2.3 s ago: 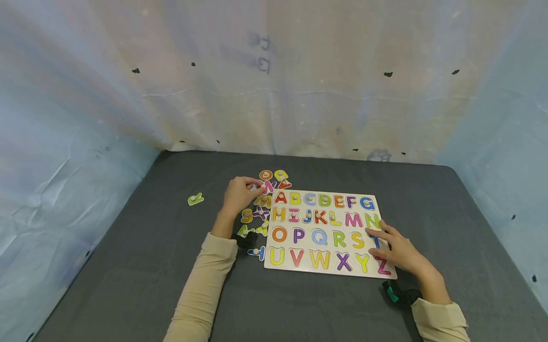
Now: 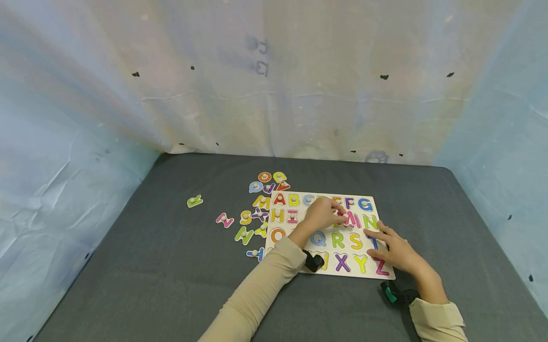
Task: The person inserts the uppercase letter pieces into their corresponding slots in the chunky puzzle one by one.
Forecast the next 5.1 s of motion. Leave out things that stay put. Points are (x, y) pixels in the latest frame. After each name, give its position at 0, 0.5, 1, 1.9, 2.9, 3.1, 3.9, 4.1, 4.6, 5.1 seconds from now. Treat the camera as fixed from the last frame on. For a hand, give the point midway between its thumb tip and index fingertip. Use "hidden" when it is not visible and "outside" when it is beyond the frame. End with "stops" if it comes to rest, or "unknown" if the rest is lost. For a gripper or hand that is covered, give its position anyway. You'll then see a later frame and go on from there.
left hand: (344, 219) (350, 220) (349, 221) (345, 218) (302, 218) (291, 217) (253, 224) (246, 229) (242, 235) (238, 237)

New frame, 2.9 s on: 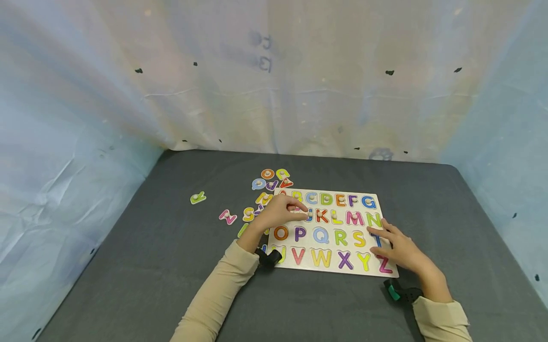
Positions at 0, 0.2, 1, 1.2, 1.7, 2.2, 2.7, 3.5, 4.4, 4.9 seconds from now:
green letter N piece: (243, 230) (243, 230) (243, 230) (243, 230) (248, 233) (247, 233) (248, 232) (248, 232) (263, 223) (295, 212)
left hand: (304, 216) (294, 215) (256, 222) (249, 226) (244, 232) (241, 234) (241, 233) (241, 233) (257, 222) (291, 214)

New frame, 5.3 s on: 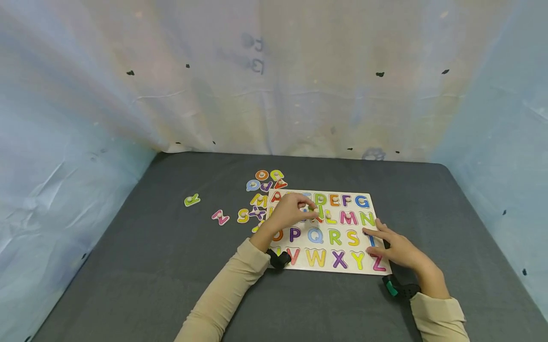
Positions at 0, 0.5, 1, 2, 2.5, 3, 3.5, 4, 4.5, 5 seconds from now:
green letter N piece: (318, 211) (345, 215) (365, 216) stops
left hand: (314, 213) (341, 217) (360, 216) (366, 220) (366, 219) (358, 207) (332, 192) (301, 181) (274, 174) unknown

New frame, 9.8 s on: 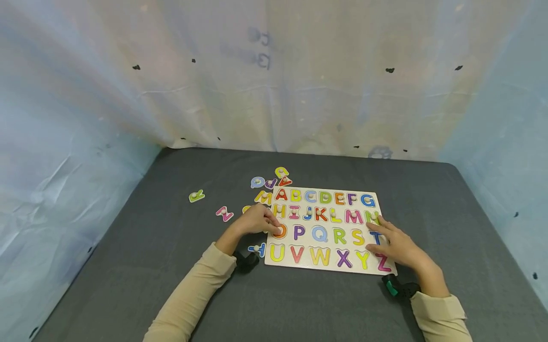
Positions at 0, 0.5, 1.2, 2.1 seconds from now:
left hand: (276, 232) (269, 215) (263, 186) unknown

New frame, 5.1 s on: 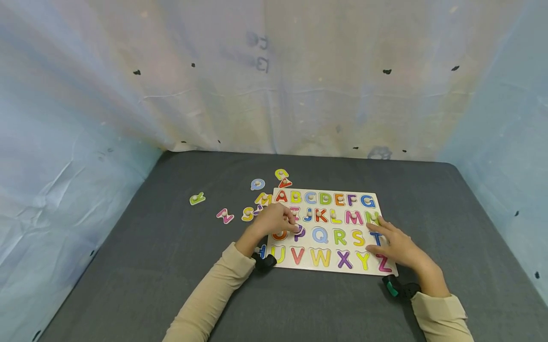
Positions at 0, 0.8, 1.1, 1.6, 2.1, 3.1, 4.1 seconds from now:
left hand: (293, 230) (294, 232) (294, 234) (294, 233) (295, 230) (259, 193) unknown

